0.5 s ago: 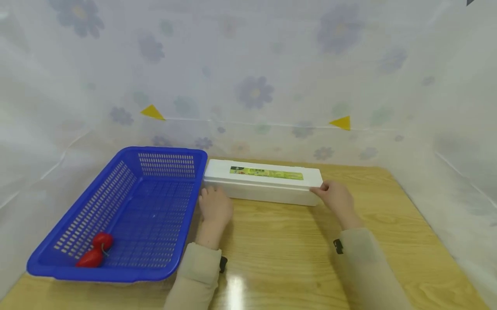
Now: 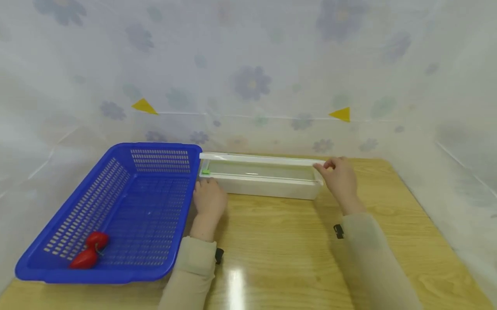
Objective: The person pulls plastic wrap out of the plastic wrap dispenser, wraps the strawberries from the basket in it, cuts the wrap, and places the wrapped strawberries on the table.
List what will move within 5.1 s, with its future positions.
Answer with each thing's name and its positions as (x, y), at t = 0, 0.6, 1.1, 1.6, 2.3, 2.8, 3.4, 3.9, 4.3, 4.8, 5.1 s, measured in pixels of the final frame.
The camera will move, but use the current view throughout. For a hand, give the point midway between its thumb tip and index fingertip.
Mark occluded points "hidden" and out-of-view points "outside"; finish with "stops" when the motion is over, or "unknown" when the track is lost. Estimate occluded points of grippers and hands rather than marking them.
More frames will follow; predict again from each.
white plastic wrap dispenser with hinged lid: (260, 173) (264, 164) (264, 164) (268, 166) stops
clear plastic wrap sheet: hidden (267, 172) (267, 172) (267, 171) (269, 168) (269, 167) (271, 165) (271, 164) (272, 163) (274, 160) (275, 158)
left hand: (218, 187) (228, 171) (232, 171) (231, 170) (231, 163) (228, 164) (227, 163) (222, 161) (220, 154) (227, 148) (224, 153)
right hand: (321, 169) (320, 148) (316, 153) (319, 174) (319, 162) (321, 160) (324, 157) (326, 156) (330, 151) (336, 139) (343, 133)

